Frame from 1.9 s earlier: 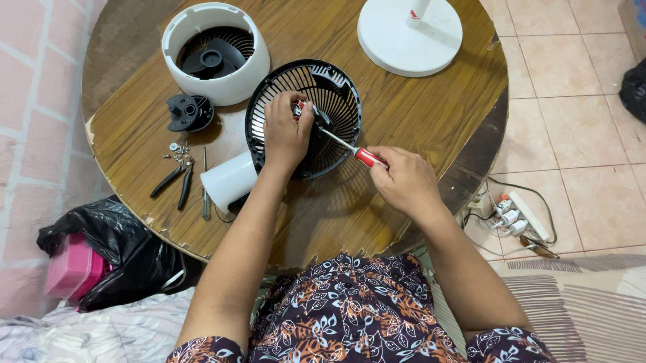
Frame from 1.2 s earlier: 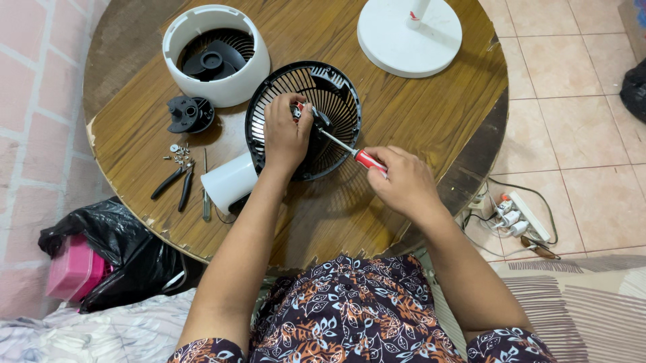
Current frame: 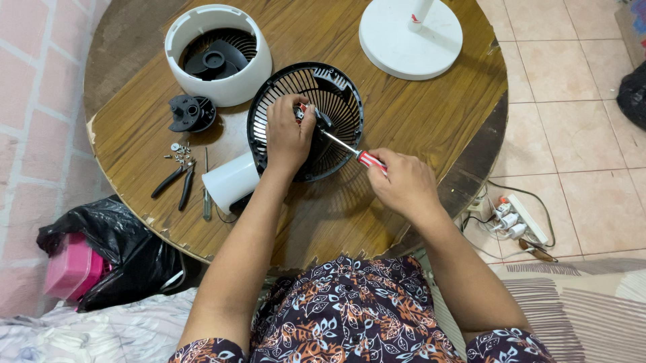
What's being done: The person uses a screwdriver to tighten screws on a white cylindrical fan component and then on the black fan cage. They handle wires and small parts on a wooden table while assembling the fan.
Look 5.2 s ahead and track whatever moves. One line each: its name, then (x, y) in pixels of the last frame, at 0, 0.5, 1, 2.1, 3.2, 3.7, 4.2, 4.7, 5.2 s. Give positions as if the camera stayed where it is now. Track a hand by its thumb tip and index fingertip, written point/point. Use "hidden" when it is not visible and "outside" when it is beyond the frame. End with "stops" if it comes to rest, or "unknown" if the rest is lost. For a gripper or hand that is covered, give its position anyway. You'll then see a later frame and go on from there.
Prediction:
red and white handled screwdriver: (364, 158) (365, 159) (365, 156) (372, 157) (388, 158) (411, 154) (407, 153) (399, 157) (375, 164)
black fan cage with motor: (306, 122) (306, 122) (305, 123) (305, 122) (315, 123) (319, 119) stops
small metal screw: hidden hidden hidden hidden hidden hidden hidden (346, 151) (259, 158)
left hand: (313, 109)/(304, 103) (313, 110)/(304, 104) (312, 109)/(304, 104) (313, 109)/(304, 103) (316, 118)/(315, 120) (372, 154)/(366, 153) (375, 158)/(371, 155) (345, 157)/(343, 150) (266, 168)/(254, 155)
right hand: (376, 167)/(371, 155) (372, 172)/(372, 148) (378, 173)/(367, 149) (386, 171)/(379, 151) (392, 172)/(393, 150) (412, 163)/(419, 154) (409, 163)/(416, 152) (392, 151)/(400, 142) (272, 171)/(262, 159)

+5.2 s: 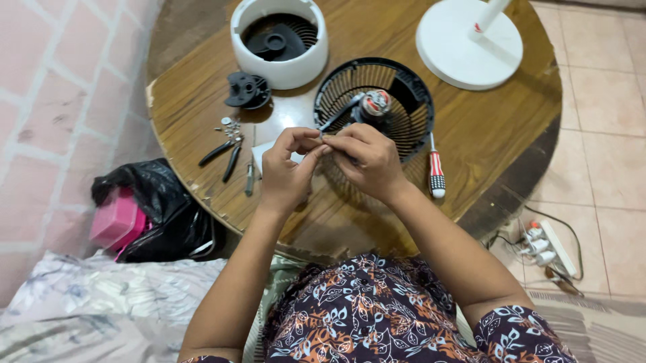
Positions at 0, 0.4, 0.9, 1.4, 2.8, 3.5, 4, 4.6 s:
small metal screw: (321, 136) (233, 137) (191, 122) hidden hidden hidden hidden hidden
left hand: (325, 147)/(316, 133) (238, 141)/(231, 134) (197, 128)/(198, 124) (197, 125)/(194, 123) (339, 164)/(337, 153) (329, 148)/(335, 119) (353, 162)/(331, 125) (333, 146)/(315, 113)
right hand: (331, 150)/(326, 136) (244, 141)/(241, 137) (200, 129)/(200, 123) (216, 120)/(222, 118) (421, 133)/(404, 121) (409, 160)/(406, 156) (373, 174)/(372, 162) (398, 175)/(400, 145)

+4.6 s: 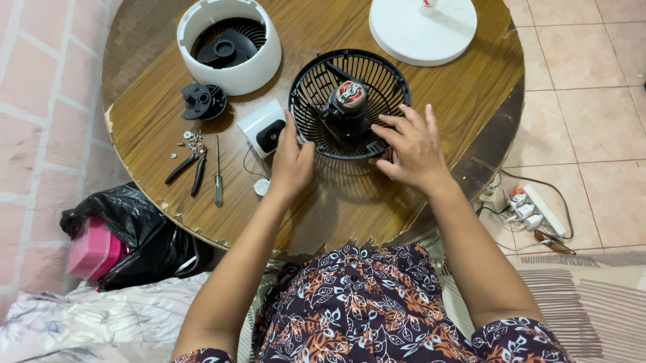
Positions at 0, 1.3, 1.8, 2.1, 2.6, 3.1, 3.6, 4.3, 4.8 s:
red and white handled screwdriver: (392, 154) (392, 154) (392, 154) (392, 154) (392, 154) (398, 138) (408, 130) (382, 145) (378, 161)
black fan cage with motor: (349, 105) (348, 110) (347, 119) (334, 127) (330, 125) (327, 120) (324, 123) (311, 137) (308, 144)
small round silver motor: (262, 188) (270, 135) (268, 130) (265, 126) (265, 126) hidden hidden hidden hidden
left hand: (308, 141)/(283, 109) (277, 142)/(259, 132) (272, 138)/(257, 123) (319, 130)/(301, 103) (339, 122)/(332, 101) (335, 119)/(331, 98) (330, 122)/(326, 101) (329, 141)/(310, 117) (323, 150)/(309, 127)
right hand: (380, 162)/(376, 130) (354, 170)/(362, 158) (347, 180)/(357, 165) (338, 191)/(347, 173) (380, 147)/(387, 137) (397, 141)/(406, 128) (406, 138)/(411, 125) (389, 156)/(381, 136) (392, 173)/(376, 151)

